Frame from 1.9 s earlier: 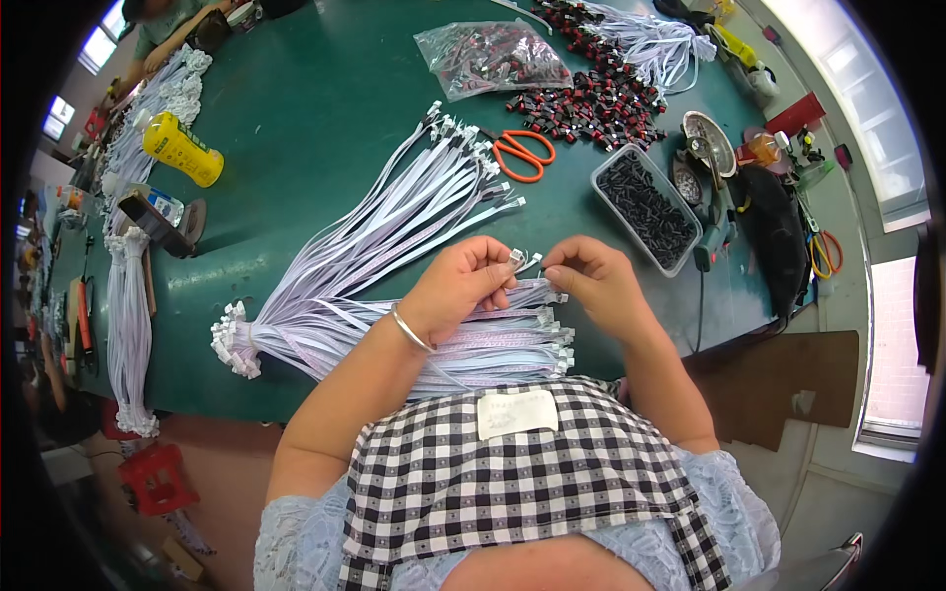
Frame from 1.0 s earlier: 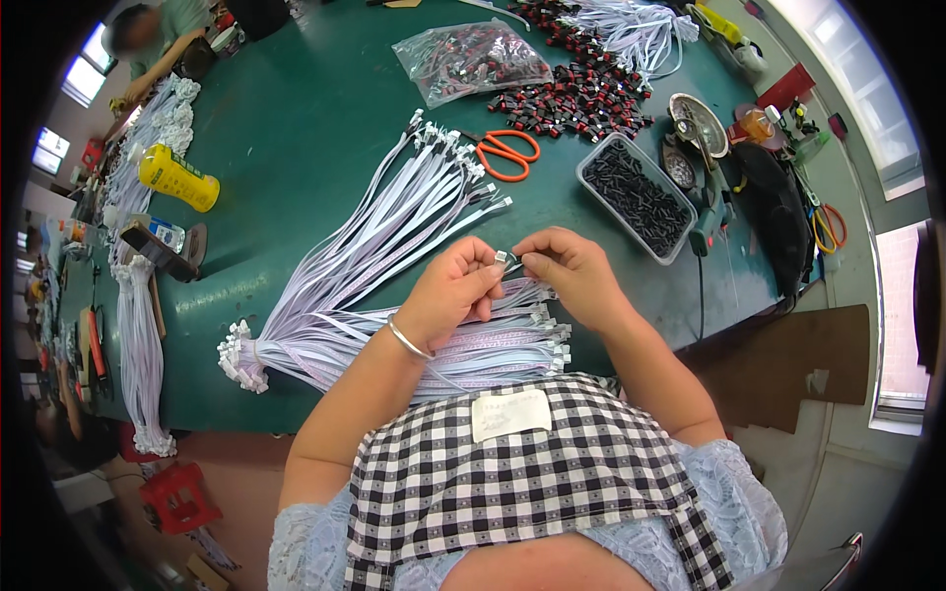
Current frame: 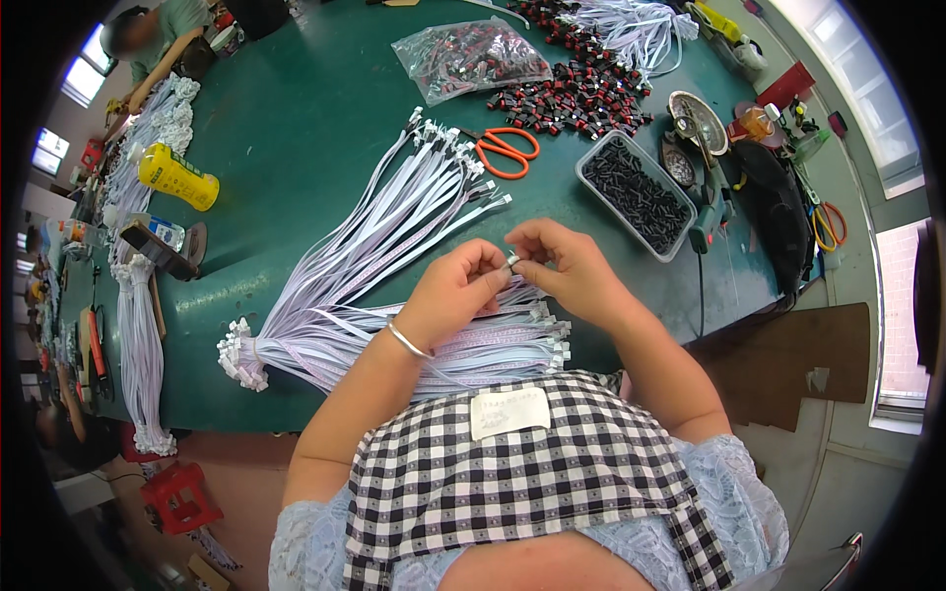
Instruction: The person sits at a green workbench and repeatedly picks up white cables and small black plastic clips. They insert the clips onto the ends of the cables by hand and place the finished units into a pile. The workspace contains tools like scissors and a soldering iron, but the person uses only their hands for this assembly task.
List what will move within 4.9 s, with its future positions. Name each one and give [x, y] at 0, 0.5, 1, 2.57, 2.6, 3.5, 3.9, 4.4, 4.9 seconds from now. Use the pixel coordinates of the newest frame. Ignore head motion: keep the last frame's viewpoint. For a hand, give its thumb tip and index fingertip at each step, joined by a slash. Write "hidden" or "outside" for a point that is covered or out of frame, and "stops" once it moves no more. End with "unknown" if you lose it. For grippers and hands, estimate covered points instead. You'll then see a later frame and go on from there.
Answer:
left hand: [507, 277]/[505, 264] [496, 277]/[498, 251] [492, 232]/[483, 226] [498, 254]/[513, 255] [497, 255]/[512, 254] [504, 258]/[513, 258] [505, 260]/[515, 259] [506, 270]/[513, 265] [497, 276]/[499, 240]
right hand: [519, 268]/[512, 238] [514, 272]/[500, 211] [644, 230]/[645, 218] [532, 254]/[530, 245] [531, 254]/[529, 245] [525, 248]/[519, 241] [525, 248]/[518, 238] [527, 256]/[518, 218] [529, 260]/[538, 174]

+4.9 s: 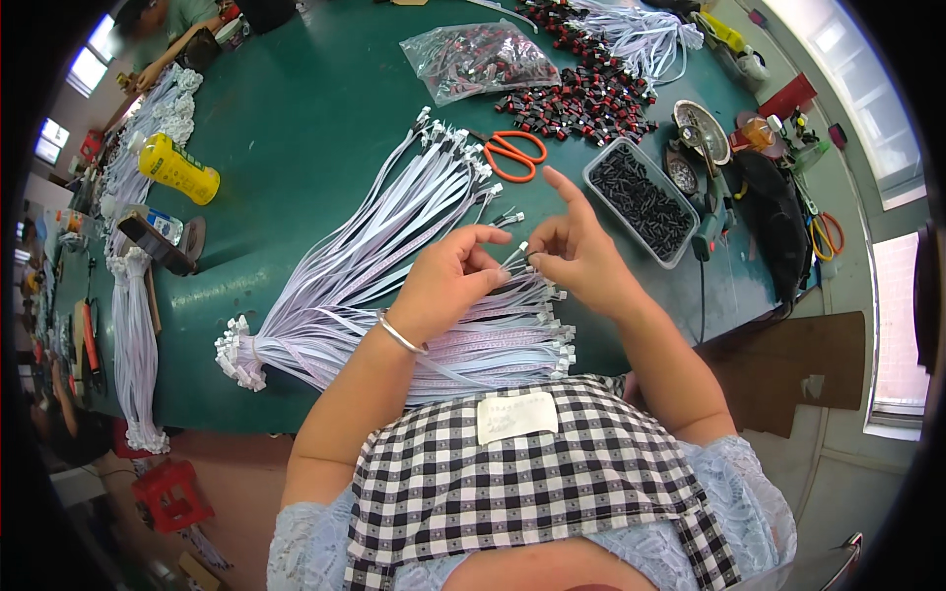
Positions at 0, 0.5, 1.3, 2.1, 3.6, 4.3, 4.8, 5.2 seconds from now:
white ribbon cable: [513, 257] [516, 252] [484, 169] hidden hidden hidden hidden hidden
left hand: [503, 279]/[505, 244] [507, 278]/[508, 243] [470, 206]/[466, 195] [494, 257]/[498, 246] [507, 266]/[516, 245] [506, 269]/[506, 267] stops
right hand: [535, 264]/[546, 178] [520, 263]/[545, 180] [612, 204]/[610, 173] [649, 211]/[649, 204] [642, 202]/[641, 194] [528, 250]/[528, 245] [527, 251]/[526, 246] [524, 259]/[525, 254]

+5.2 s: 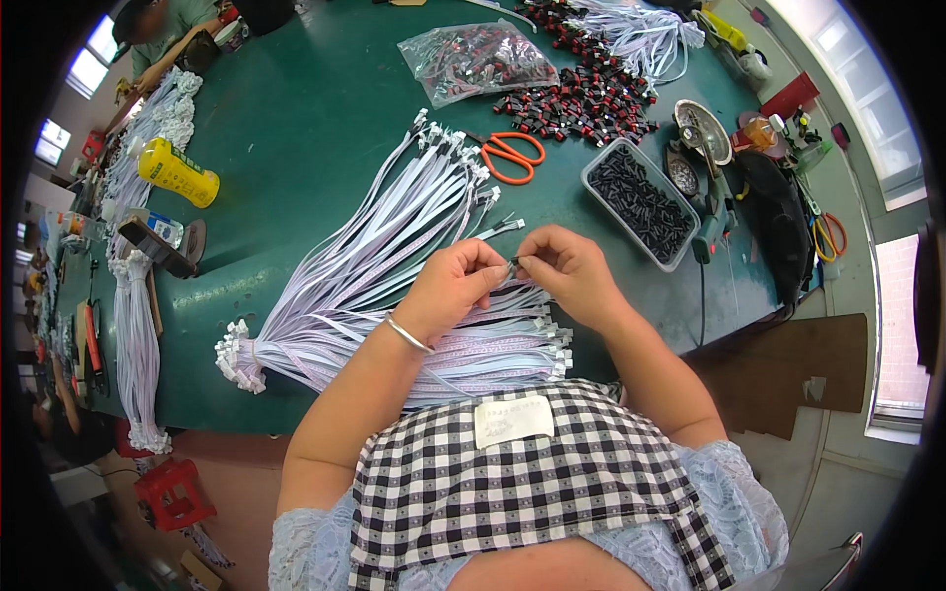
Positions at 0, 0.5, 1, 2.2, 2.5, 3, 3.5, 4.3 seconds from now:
white ribbon cable: [511, 267] [520, 280] [518, 280] [500, 258] [492, 239] [493, 240] [497, 253] [512, 251]
small black sleeve: [516, 262] [524, 271] [523, 271] [517, 244] [498, 230] hidden hidden hidden
left hand: [505, 272]/[503, 271] [512, 284]/[510, 280] [508, 283]/[508, 281] [495, 271]/[495, 239] [483, 257]/[479, 227] [488, 261]/[477, 226] [493, 267]/[489, 232] [505, 261]/[498, 248]
right hand: [522, 263]/[523, 258] [533, 271]/[532, 262] [536, 275]/[529, 264] [522, 250]/[524, 232] [514, 233]/[511, 219] [510, 243]/[508, 238] [515, 261]/[504, 238] [526, 253]/[526, 238]

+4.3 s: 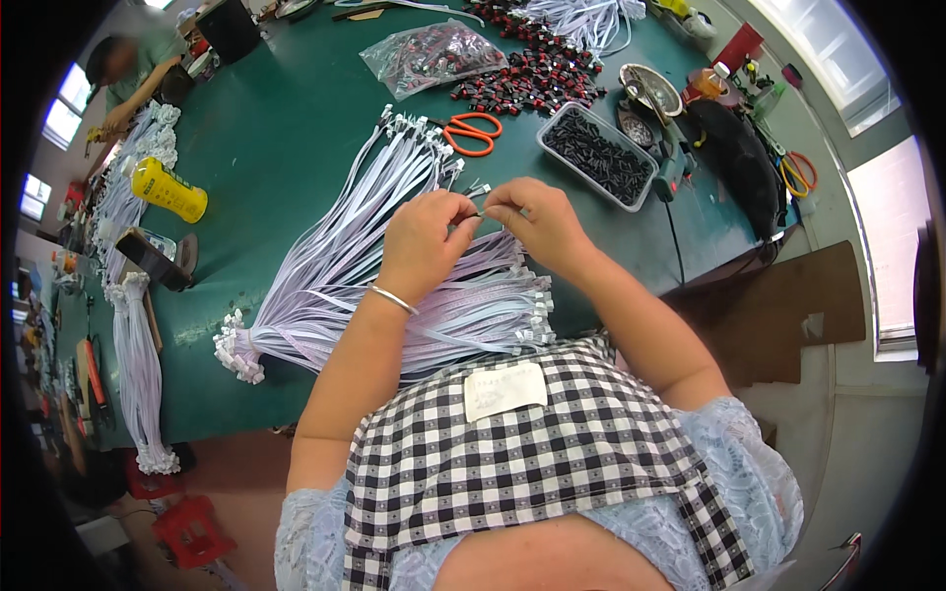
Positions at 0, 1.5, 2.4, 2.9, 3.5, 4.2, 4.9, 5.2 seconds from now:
white ribbon cable: hidden [495, 231] [492, 224] [482, 211] [485, 214] [480, 208] [457, 197] [457, 199]
left hand: [476, 223]/[468, 213] [479, 236]/[481, 228] [486, 239]/[483, 232] [478, 218]/[478, 221] [478, 225]/[478, 222] [477, 221]/[482, 220] [463, 209]/[462, 210] [462, 210]/[461, 212]
right hand: [494, 214]/[491, 201] [592, 169]/[593, 162] [555, 174]/[550, 158] [502, 220]/[498, 208] [499, 203]/[497, 191] [494, 211]/[495, 212] [592, 158]/[592, 151] [592, 152]/[593, 148]

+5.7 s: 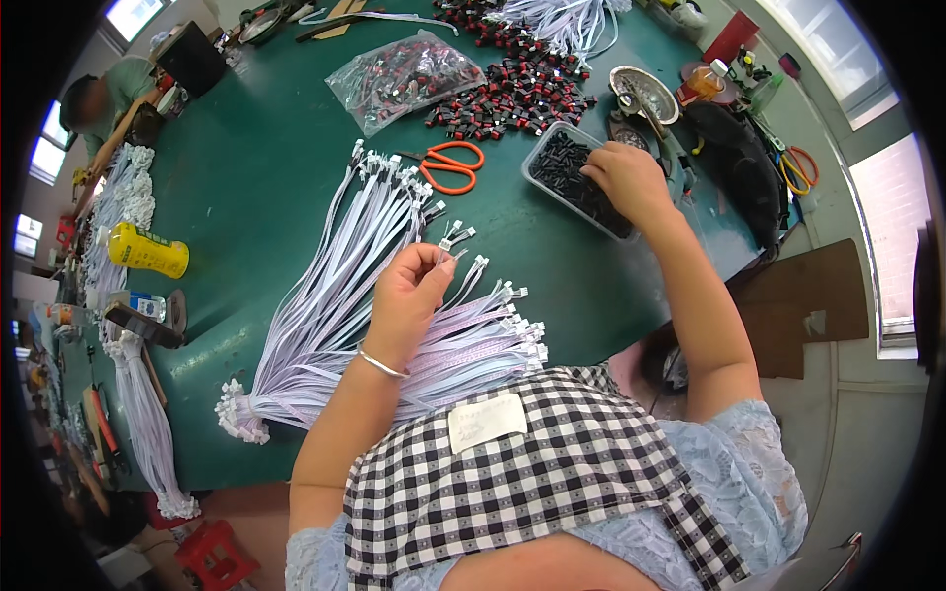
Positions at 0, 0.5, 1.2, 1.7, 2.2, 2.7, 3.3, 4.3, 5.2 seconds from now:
white ribbon cable: [448, 252] [454, 255] [449, 268] [451, 261] [456, 251] [453, 251] [457, 255] [459, 256] [475, 261]
small black sleeve: hidden [537, 245] [471, 273] [480, 261] [491, 247] [474, 251] [472, 248] [470, 259] hidden
right hand: [587, 172]/[598, 170] [545, 238]/[541, 230] [478, 269]/[474, 269] [480, 258]/[477, 260] [502, 243]/[500, 238] [480, 249]/[479, 243] [478, 253]/[478, 242] [481, 263]/[474, 251] [474, 269]/[470, 260]

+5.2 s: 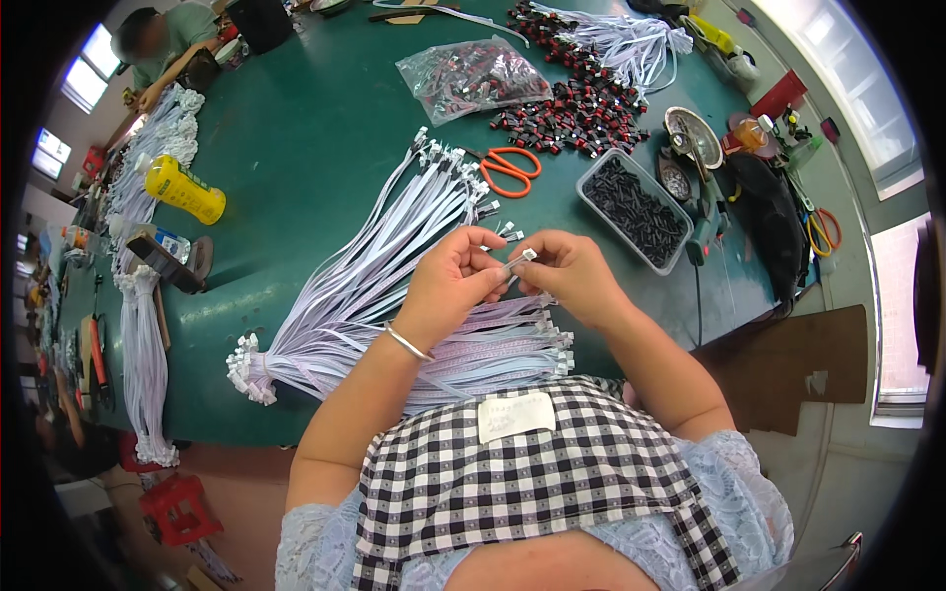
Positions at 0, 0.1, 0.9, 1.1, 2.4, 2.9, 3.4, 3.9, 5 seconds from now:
white ribbon cable: [509, 281] [509, 281] [509, 281] [515, 256] [499, 260] [502, 261] [502, 264] [502, 264] [489, 226]
left hand: [502, 272]/[501, 247] [499, 261]/[498, 238] [501, 257]/[501, 247] [513, 266]/[514, 254] [503, 272]/[501, 267] [506, 275]/[504, 269] [506, 276]/[505, 270] [506, 275]/[506, 268] [480, 243]/[479, 237]
right hand: [517, 269]/[514, 260] [524, 259]/[521, 244] [634, 224]/[635, 220] [633, 217]/[634, 214] [538, 262]/[521, 249] [532, 260]/[521, 249] [529, 268]/[527, 254] [526, 269]/[522, 259] [574, 219]/[572, 186]

